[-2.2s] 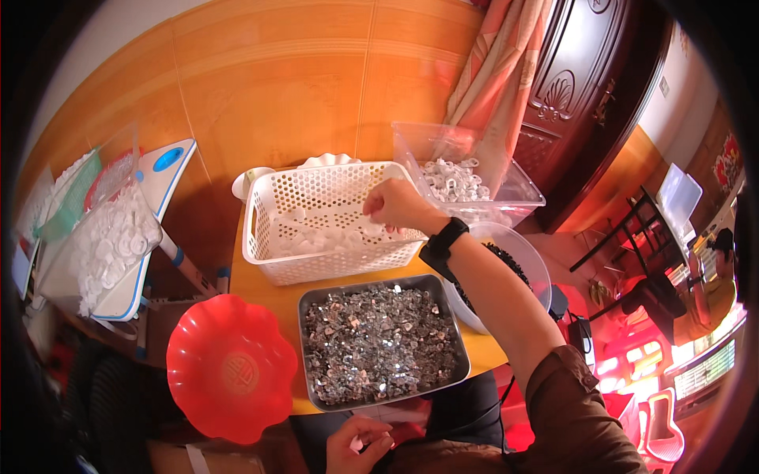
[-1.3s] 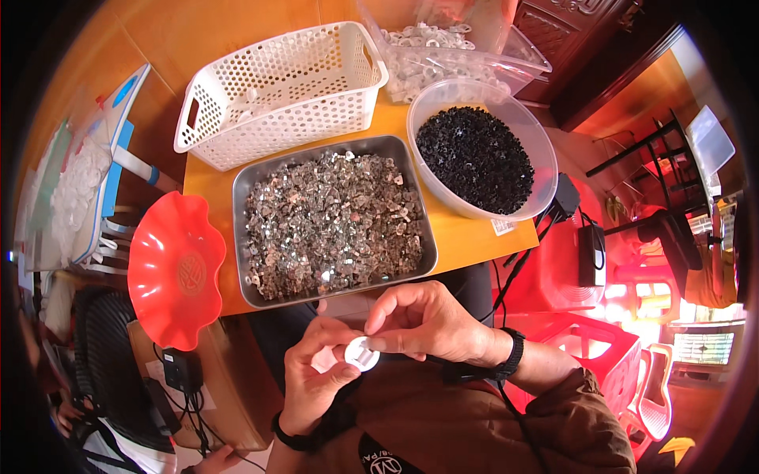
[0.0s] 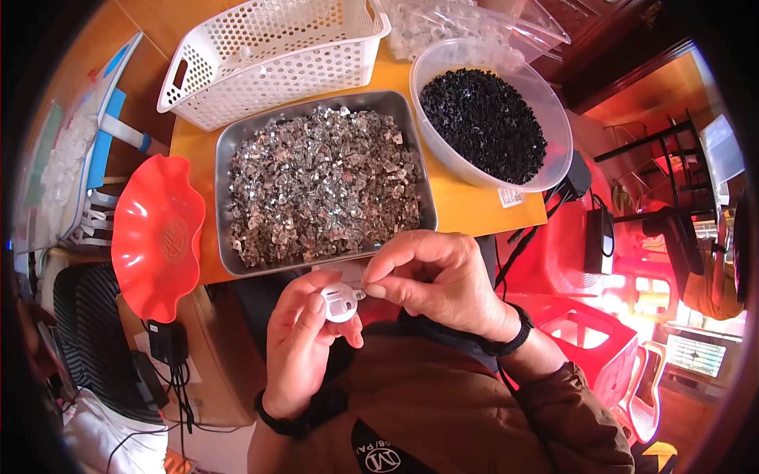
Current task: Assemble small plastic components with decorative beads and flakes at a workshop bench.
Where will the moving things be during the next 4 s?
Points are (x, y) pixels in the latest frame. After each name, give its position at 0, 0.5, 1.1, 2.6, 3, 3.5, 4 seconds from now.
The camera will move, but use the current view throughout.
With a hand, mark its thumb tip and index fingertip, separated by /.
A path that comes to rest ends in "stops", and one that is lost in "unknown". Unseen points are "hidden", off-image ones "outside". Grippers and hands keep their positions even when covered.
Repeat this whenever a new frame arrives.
white round plastic disc: (338, 302) (348, 321) (336, 325) (357, 327) (356, 328) (362, 329) (370, 344)
small metal clip: (359, 293) (366, 300) (359, 316) (376, 325) (366, 334) (363, 335) (366, 352)
left hand: (314, 299)/(335, 275) (340, 306)/(352, 300) (351, 319)/(363, 314) (360, 347)/(346, 299) (366, 347)/(347, 310) (371, 348)/(350, 313) (374, 372)/(367, 329)
right hand: (375, 284)/(371, 276) (381, 309)/(385, 300) (371, 334)/(373, 328) (388, 326)/(389, 313) (378, 334)/(377, 320) (391, 341)/(375, 326) (404, 356)/(392, 342)

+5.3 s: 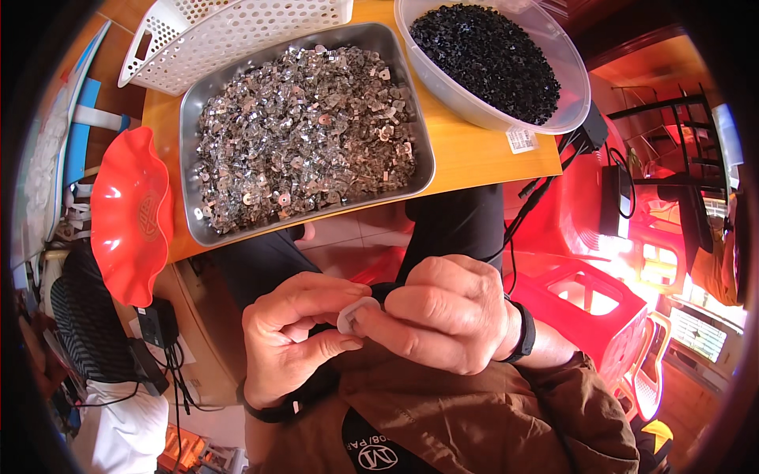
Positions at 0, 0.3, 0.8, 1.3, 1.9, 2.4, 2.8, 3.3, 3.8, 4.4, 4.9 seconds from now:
white round plastic disc: (357, 316) (349, 307) (355, 300) (354, 292) (340, 289) (333, 289) (344, 272) (343, 281) (340, 287) (337, 293) (346, 299)
small metal clip: (353, 322) hidden hidden hidden (340, 286) (343, 276) (344, 269) (342, 279) (339, 286) (343, 293) (346, 299)
left hand: (367, 344)/(360, 294) (361, 334)/(352, 285) (361, 324)/(353, 275) (355, 314)/(347, 271) (338, 299)/(337, 255) (337, 291)/(332, 272) (338, 286)/(339, 238) (334, 286)/(339, 248) (333, 288)/(336, 258) (330, 284)/(334, 275) (342, 326)/(329, 264)
right hand: (398, 323)/(381, 307) (389, 322)/(363, 302) (394, 317)/(373, 294) (382, 311)/(366, 293) (374, 293)/(365, 261) (358, 312)/(354, 283) (368, 282)/(369, 257) (370, 290)/(363, 258) (364, 300)/(358, 271) (353, 304)/(353, 284) (418, 267)/(412, 239)

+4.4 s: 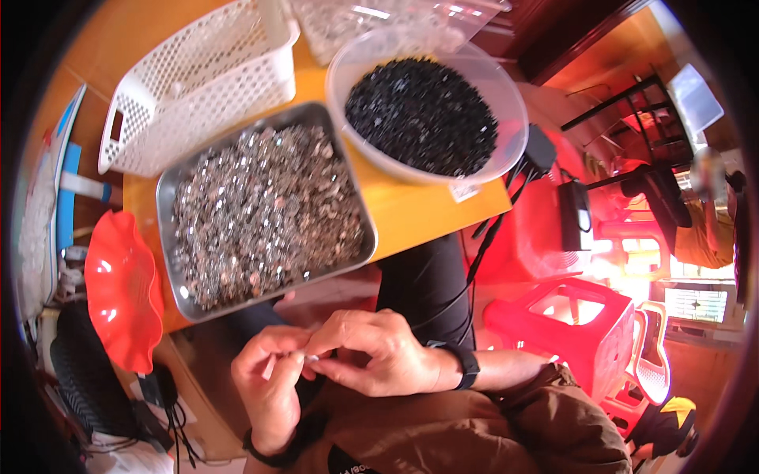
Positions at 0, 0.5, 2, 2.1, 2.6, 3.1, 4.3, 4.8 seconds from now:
white round plastic disc: (306, 357) (313, 361) (299, 350) (304, 351) (329, 343) (320, 342) (302, 342) (293, 342)
small black plastic piece: hidden hidden hidden (450, 114) (339, 338) (325, 350) (321, 354) (319, 354)
left hand: (300, 350)/(302, 342) (312, 385)/(296, 334) (289, 363)/(289, 322) (291, 365)/(295, 325) (330, 354)/(334, 345) (322, 354)/(325, 345) (320, 358)/(316, 346) (314, 354)/(307, 345)
right hand: (322, 364)/(317, 349) (363, 332)/(354, 311) (457, 124)/(453, 119) (459, 121)/(456, 115) (352, 338)/(343, 330) (339, 351)/(337, 342) (335, 353)/(330, 347) (332, 364)/(331, 349)

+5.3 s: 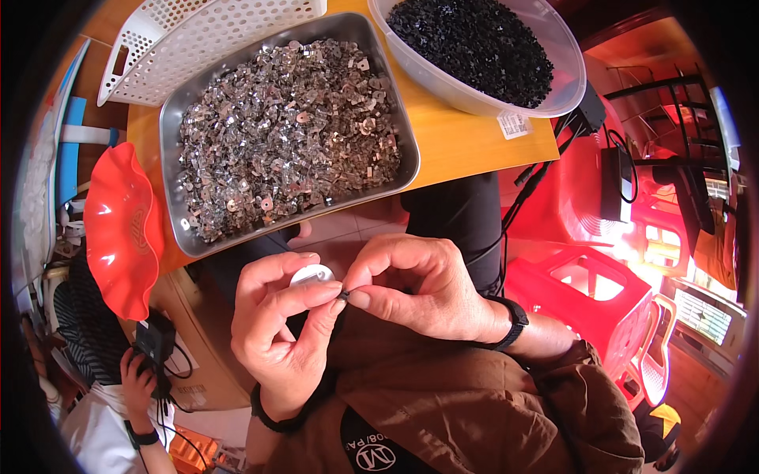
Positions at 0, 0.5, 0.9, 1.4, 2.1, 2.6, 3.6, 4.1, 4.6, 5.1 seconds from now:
white round plastic disc: (312, 281) (317, 282) (326, 282) (352, 295) (333, 297) (334, 295) (339, 305) (343, 305) (346, 305) (342, 286)
small black plastic piece: (344, 295) (342, 295) hidden hidden (352, 310) (354, 317) (354, 299) (349, 296) (350, 295) (339, 287)
left hand: (341, 298)/(331, 285) (344, 304)/(330, 290) (345, 309)/(336, 299) (350, 324)/(364, 311) (346, 306)/(347, 290) (354, 321)/(347, 305) (358, 329)/(326, 279) (367, 332)/(329, 289) (362, 318)/(339, 289) (328, 294)/(317, 282)
right hand: (358, 300)/(352, 291) (359, 296)/(356, 288) (362, 303)/(347, 296) (363, 338)/(366, 319) (367, 302)/(368, 299) (369, 312)/(370, 304) (372, 303)/(373, 292) (371, 295)/(369, 288) (378, 311)/(382, 292) (358, 290)/(356, 265)

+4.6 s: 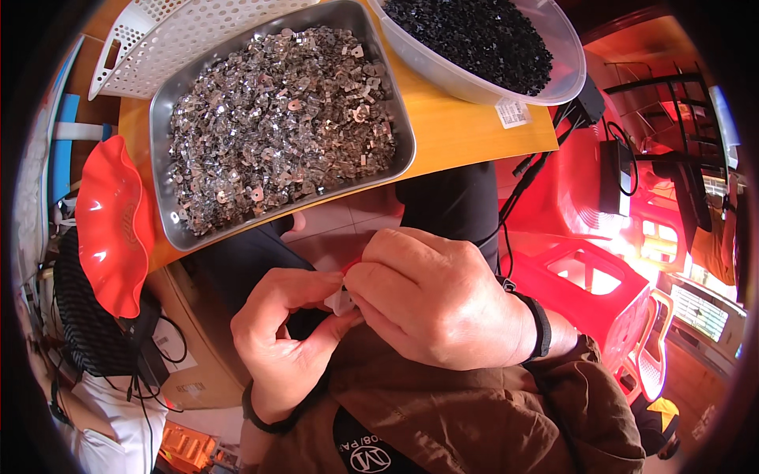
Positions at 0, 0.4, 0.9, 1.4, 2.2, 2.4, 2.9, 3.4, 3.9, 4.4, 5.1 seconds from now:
white round plastic disc: (340, 299) (336, 279) (334, 279) (339, 282) (337, 283) (338, 277) (336, 281) (323, 286) hidden hidden hidden
small black plastic piece: (344, 288) (332, 280) (330, 282) (336, 289) (334, 282) (334, 281) (332, 277) hidden hidden hidden hidden
left hand: (357, 312)/(332, 282) (321, 288)/(309, 275) (322, 290)/(310, 277) (326, 298)/(309, 285) (332, 297)/(313, 288) (332, 290)/(317, 278) (315, 291)/(312, 268) (322, 288)/(313, 281) (276, 283)/(268, 262) (261, 301)/(255, 282) (294, 284)/(288, 253)
right hand: (373, 305)/(378, 285) (352, 283)/(350, 257) (353, 282)/(350, 261) (351, 291)/(355, 270) (347, 293)/(362, 275) (350, 284)/(361, 269) (358, 283)/(351, 259) (345, 290)/(338, 272) unknown

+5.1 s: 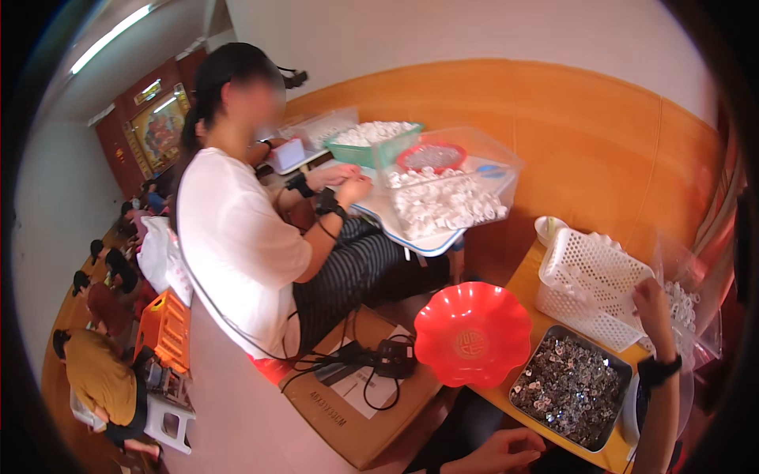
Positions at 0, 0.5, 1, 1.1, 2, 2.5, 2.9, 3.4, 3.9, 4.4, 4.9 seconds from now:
white round plastic disc: hidden outside (559, 473) (560, 467) (538, 438) (543, 438) (562, 454) (562, 454) (553, 439) stops
left hand: (534, 455)/(541, 444) outside/(566, 472) outside/(564, 458) outside/(562, 453) (536, 447)/(547, 423) (538, 447)/(547, 423) (556, 456)/(562, 441) (563, 451)/(568, 441) (549, 441)/(555, 427) (541, 440)/(545, 427) (546, 439)/(549, 429)
right hand: (634, 298)/(635, 297) outside outside outside (636, 316)/(639, 310) (566, 447)/(576, 427) (564, 468)/(574, 456) (562, 471)/(571, 458) (600, 437)/(605, 427) (595, 415)/(596, 415) (591, 412)/(591, 411)

